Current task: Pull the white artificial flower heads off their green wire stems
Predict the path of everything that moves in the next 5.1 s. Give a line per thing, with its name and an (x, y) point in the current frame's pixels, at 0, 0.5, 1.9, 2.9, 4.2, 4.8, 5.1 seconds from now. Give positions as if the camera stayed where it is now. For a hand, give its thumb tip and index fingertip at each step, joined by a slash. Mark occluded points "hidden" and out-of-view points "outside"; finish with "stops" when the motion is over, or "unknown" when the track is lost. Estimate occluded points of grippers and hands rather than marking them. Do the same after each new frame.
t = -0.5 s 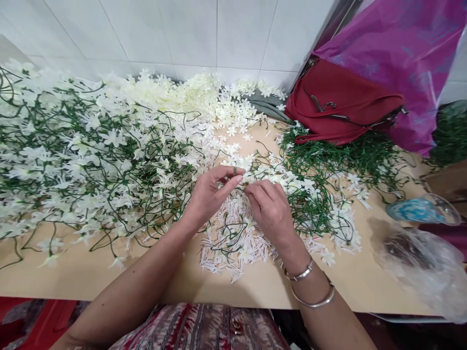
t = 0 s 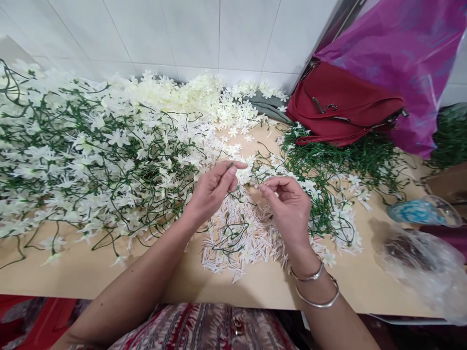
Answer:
left hand: (237, 169)/(245, 168) (234, 169)/(234, 174) (242, 187)/(247, 186) (245, 191)/(255, 188) (253, 181)/(246, 190) (254, 184)/(250, 190) (258, 194)/(253, 188)
right hand: (261, 185)/(267, 184) (268, 181)/(273, 182) (253, 195)/(250, 198) (254, 193)/(254, 194) (257, 190)/(260, 193) (253, 189)/(263, 188) (258, 187)/(269, 187)

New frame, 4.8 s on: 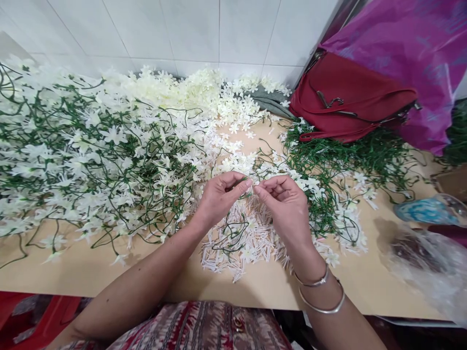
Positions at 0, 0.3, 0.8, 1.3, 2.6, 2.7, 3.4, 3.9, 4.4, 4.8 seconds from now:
green wire stem with white flower: (252, 185) (255, 186) (252, 186) (254, 186) (254, 188) (254, 188) (259, 187) (255, 188) (256, 188) (247, 177)
left hand: (255, 183)/(252, 189) (259, 192)/(255, 187) (254, 184)/(253, 188) (258, 188)/(259, 190) (247, 178)/(253, 182) (244, 176)/(251, 185) (255, 186)/(258, 187) (253, 189)/(254, 194) (254, 189)/(255, 195) (220, 162)/(215, 148)
right hand: (255, 187)/(265, 187) (260, 185)/(270, 185) (259, 188)/(259, 192) (261, 192)/(256, 203) (261, 188)/(263, 188) (261, 189)/(265, 188) (263, 187)/(267, 191) (255, 189)/(260, 191) (255, 189)/(262, 190) (263, 182)/(260, 174)

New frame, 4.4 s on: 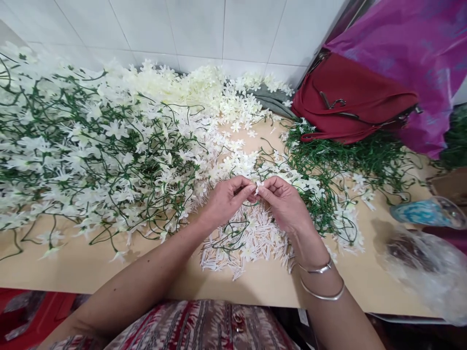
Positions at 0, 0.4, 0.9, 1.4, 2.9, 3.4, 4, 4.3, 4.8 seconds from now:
green wire stem with white flower: (258, 187) (249, 175) (258, 182) (245, 183) (255, 185) (259, 184) (256, 182) (258, 184) (261, 174)
left hand: (256, 187)/(256, 193) (223, 160)/(218, 146) (256, 186)/(262, 177) (243, 172)/(240, 180) (252, 186)/(260, 180) (256, 188)/(261, 187) (257, 182)/(259, 184) (257, 184)/(259, 184) (241, 168)/(236, 170)
right hand: (257, 187)/(263, 189) (265, 181)/(262, 172) (263, 184)/(264, 187) (248, 197)/(256, 190) (254, 191)/(259, 198) (259, 187)/(262, 192) (262, 183)/(266, 185) (262, 183)/(270, 184) (272, 179)/(275, 172)

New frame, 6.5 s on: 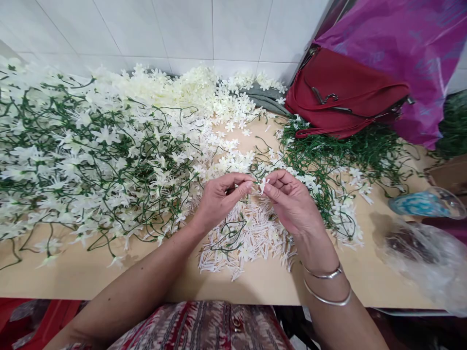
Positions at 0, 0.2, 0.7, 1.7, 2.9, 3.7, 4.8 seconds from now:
green wire stem with white flower: (258, 184) (258, 182) (256, 186) (253, 185) (253, 184) (211, 146) hidden
left hand: (252, 186)/(255, 184) (250, 182)/(252, 184) (253, 188)/(255, 189) (250, 185)/(252, 190) (248, 182)/(250, 188) (211, 152)/(183, 123) (232, 172)/(238, 170)
right hand: (263, 187)/(270, 182) (264, 186)/(270, 180) (259, 187)/(265, 185) (255, 186)/(260, 186) (254, 185)/(259, 185) (285, 171)/(284, 170) (266, 184)/(263, 186)

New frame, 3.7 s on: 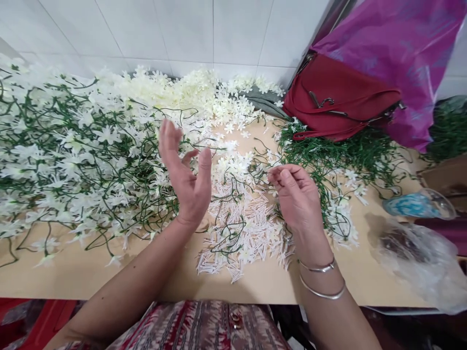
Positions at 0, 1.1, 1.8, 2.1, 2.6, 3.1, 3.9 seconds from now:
green wire stem with white flower: hidden hidden (293, 173) (276, 178) (264, 181) (255, 184) (253, 180)
left hand: (211, 153)/(185, 125) (232, 173)/(237, 171) (249, 185)/(254, 181) (268, 206)/(270, 198) (242, 180)/(251, 177) (245, 180)/(244, 178) (246, 177)/(241, 182)
right hand: (283, 172)/(282, 171) (264, 185)/(262, 187) (294, 176)/(294, 164) (288, 181)/(279, 175) (275, 182)/(271, 183) (266, 188)/(265, 193) (266, 181)/(262, 177)

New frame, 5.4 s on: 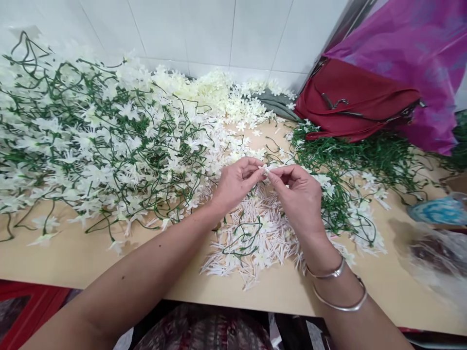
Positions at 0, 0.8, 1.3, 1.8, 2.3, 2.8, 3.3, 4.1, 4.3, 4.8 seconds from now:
green wire stem with white flower: (265, 170) (269, 170) (266, 168) (287, 173) (291, 171) (265, 165) (259, 186) (256, 194) stops
left hand: (266, 172)/(264, 168) (266, 176)/(269, 172) (258, 166)/(262, 159) (252, 156)/(257, 158) (255, 185)/(246, 186) (240, 166)/(246, 160) (247, 183)/(249, 188) (251, 192)/(252, 200) stops
right hand: (270, 174)/(272, 175) (269, 173)/(278, 167) (272, 170)/(276, 172) (294, 165)/(302, 165) (296, 166)/(302, 166) (272, 166)/(273, 167) (267, 186)/(268, 183) (257, 192)/(260, 192) stops

